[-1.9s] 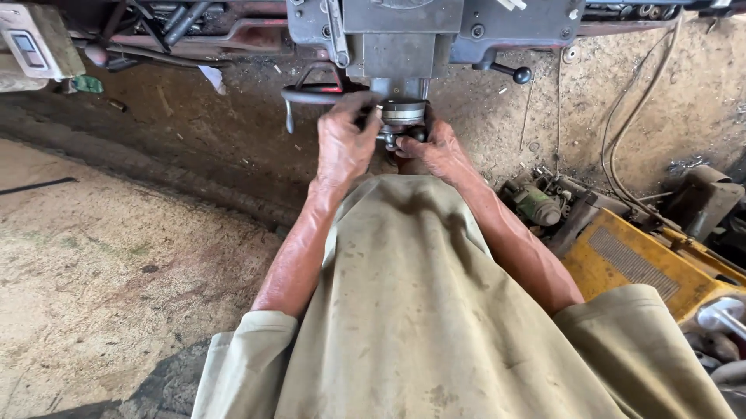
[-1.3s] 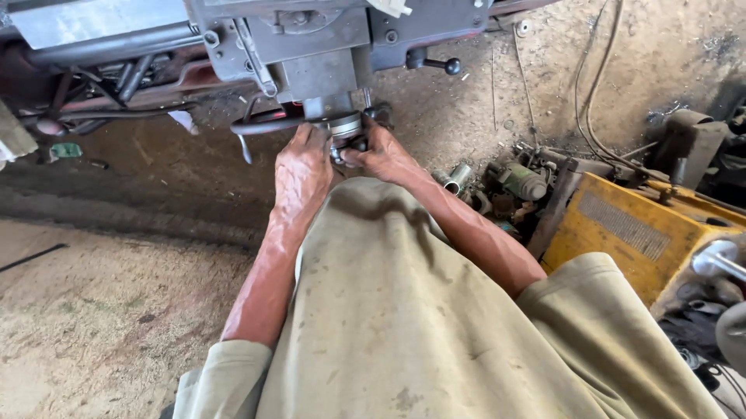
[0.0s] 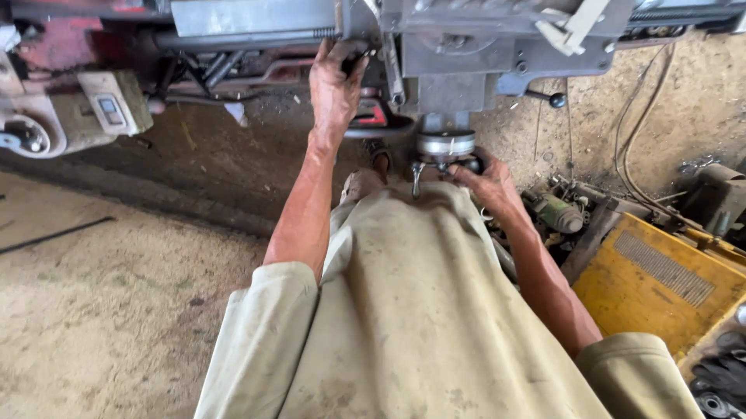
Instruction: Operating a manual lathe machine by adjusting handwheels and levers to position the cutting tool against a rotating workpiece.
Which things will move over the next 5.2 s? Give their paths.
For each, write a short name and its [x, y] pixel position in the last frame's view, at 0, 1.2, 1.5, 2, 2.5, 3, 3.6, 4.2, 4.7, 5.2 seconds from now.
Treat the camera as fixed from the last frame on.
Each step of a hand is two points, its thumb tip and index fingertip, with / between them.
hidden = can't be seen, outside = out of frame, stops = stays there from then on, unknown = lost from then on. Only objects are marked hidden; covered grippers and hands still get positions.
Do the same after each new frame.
silver cross-slide dial with ball crank: [444, 156] [442, 152] [441, 149] [426, 152] [425, 156] stops
short lever with black ball knob: [547, 97] [540, 89] [516, 90] [500, 97] [501, 98] [510, 89] [505, 92] [508, 95] [519, 92] [531, 88]
left hand: [362, 60]/[363, 47] [437, 169]/[408, 153] [472, 168]/[426, 149] [471, 169]/[421, 154] [471, 167]/[412, 151] [408, 215]/[411, 228] [423, 210]/[418, 215] [424, 226]/[416, 235] [416, 219]/[407, 227] [413, 227]/[407, 233]
right hand: [449, 167]/[463, 145] [571, 83]/[568, 100] [542, 73]/[532, 79] [518, 83]/[521, 93] [528, 82]/[518, 82] [538, 70]/[528, 67] [535, 81]/[525, 79] [527, 89]/[519, 79] [520, 99]/[524, 89] [520, 86]/[529, 78]

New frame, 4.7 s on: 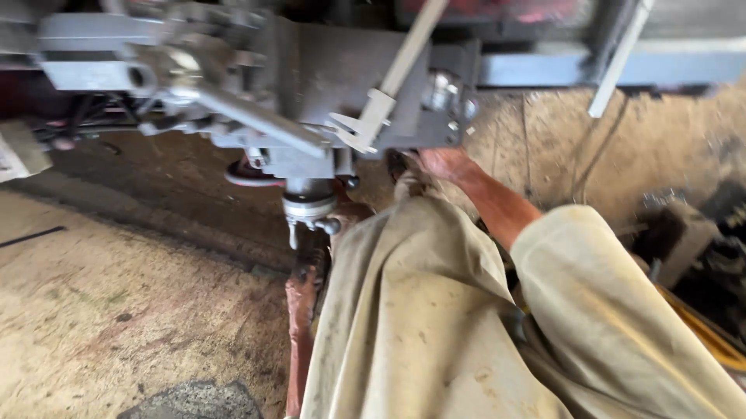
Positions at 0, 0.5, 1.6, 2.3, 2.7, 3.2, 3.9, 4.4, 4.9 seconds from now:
short lever with black ball knob: [417, 151] [420, 152] [413, 147] [409, 146] [407, 145] [405, 143] [401, 145] [397, 142] [395, 140]
right hand: [411, 161]/[419, 150] [406, 151]/[418, 142] [405, 155]/[417, 144] [400, 154]/[410, 146] [399, 153]/[408, 143] [398, 153]/[408, 145] [393, 153]/[408, 147] stops

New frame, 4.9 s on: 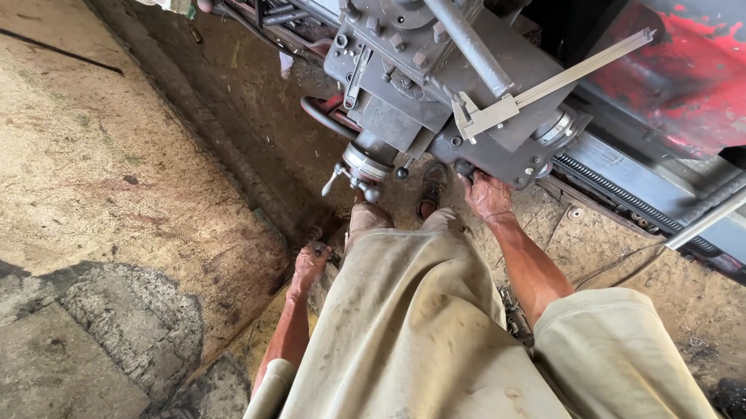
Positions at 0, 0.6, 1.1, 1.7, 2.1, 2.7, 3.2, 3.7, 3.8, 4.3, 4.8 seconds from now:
silver cross-slide dial with ball crank: [362, 171] [362, 171] [362, 171] [362, 171] [362, 171] [362, 171] [362, 171] [349, 155] [350, 154] [348, 152] [345, 151]
short lever with black ball knob: [471, 172] [470, 171] [469, 171] [464, 170] [463, 169] [462, 167] [461, 165] stops
left hand: [330, 246]/[327, 248] [332, 242]/[328, 245] [334, 245]/[328, 244] [335, 241]/[332, 242] [334, 240]/[329, 238] [330, 239]/[326, 238] [317, 187]/[304, 167] [328, 175]/[321, 160] [328, 174]/[321, 160] [324, 174]/[318, 162] [323, 176]/[315, 161]
right hand: [459, 180]/[474, 184] [462, 178]/[475, 182] [459, 177]/[470, 180] [456, 175]/[466, 184] [454, 174]/[466, 181] [451, 173]/[462, 172] [449, 173]/[463, 177] [449, 173]/[463, 175] stops

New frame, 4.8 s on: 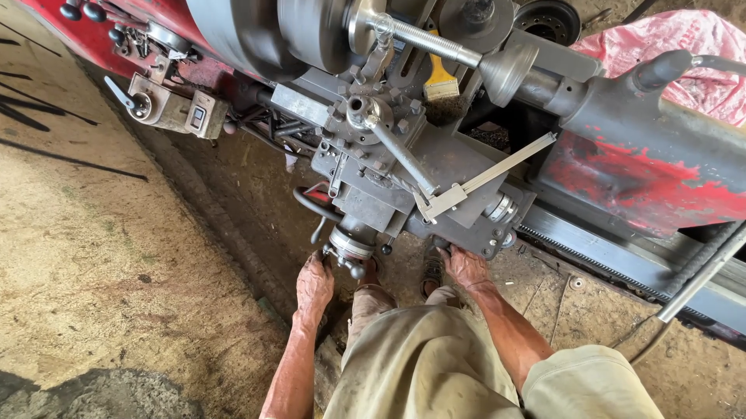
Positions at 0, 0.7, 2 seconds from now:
left hand: [328, 266]/[320, 252] [326, 264]/[319, 253] [320, 265]/[315, 274]

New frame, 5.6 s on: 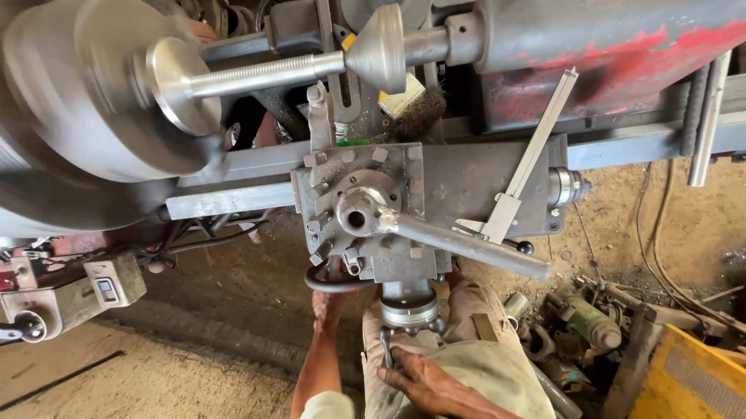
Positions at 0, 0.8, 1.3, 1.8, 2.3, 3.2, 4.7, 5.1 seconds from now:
silver cross-slide dial with ball crank: [409, 320] [410, 313] [413, 303] [410, 305] [409, 305] [401, 314] stops
short lever with black ball knob: [518, 246] [518, 246] [504, 258] [505, 234] [497, 221] [487, 230] [497, 238] [495, 237]
left hand: [340, 272]/[342, 270] [362, 325]/[359, 311] [417, 330]/[407, 317] [423, 331]/[390, 318] [418, 331]/[385, 318] [423, 332]/[385, 317] [432, 326]/[391, 313] [433, 326]/[392, 315]
right hand: [379, 368]/[388, 352] [402, 347]/[414, 335] [511, 277]/[513, 256] [507, 257]/[520, 242] [491, 228]/[501, 227] [486, 219]/[481, 227] [514, 225]/[515, 227] [513, 224]/[514, 225]

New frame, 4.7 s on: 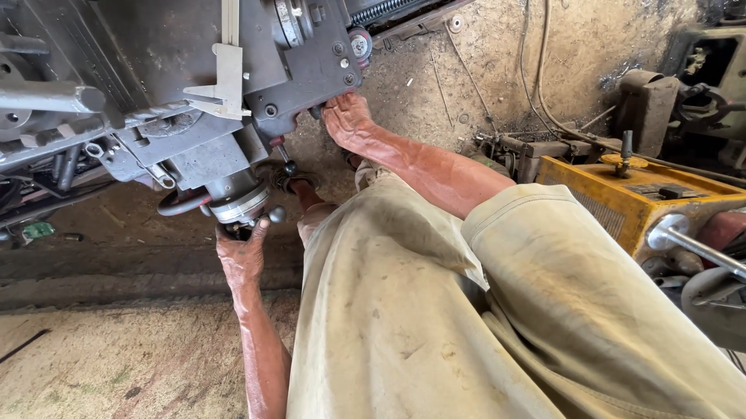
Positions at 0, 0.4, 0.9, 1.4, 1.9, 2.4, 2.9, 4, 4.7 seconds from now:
silver cross-slide dial with ball crank: [244, 212] [243, 212] [242, 211] [240, 213] [243, 213] [240, 215] [239, 216] [225, 216] [225, 216]
left hand: [273, 214]/[236, 214] [272, 213]/[236, 215] [272, 213]/[236, 216] [272, 214]/[233, 215] [269, 218]/[233, 220] [268, 216]/[228, 215] [258, 221]/[225, 224] outside outside
right hand: [342, 89]/[345, 91] [342, 88]/[342, 89] [345, 86]/[341, 84] [328, 117]/[346, 113] [329, 122]/[343, 109] [333, 124]/[340, 109] [318, 122]/[324, 107] [316, 118]/[319, 100] [377, 38]/[352, 3]

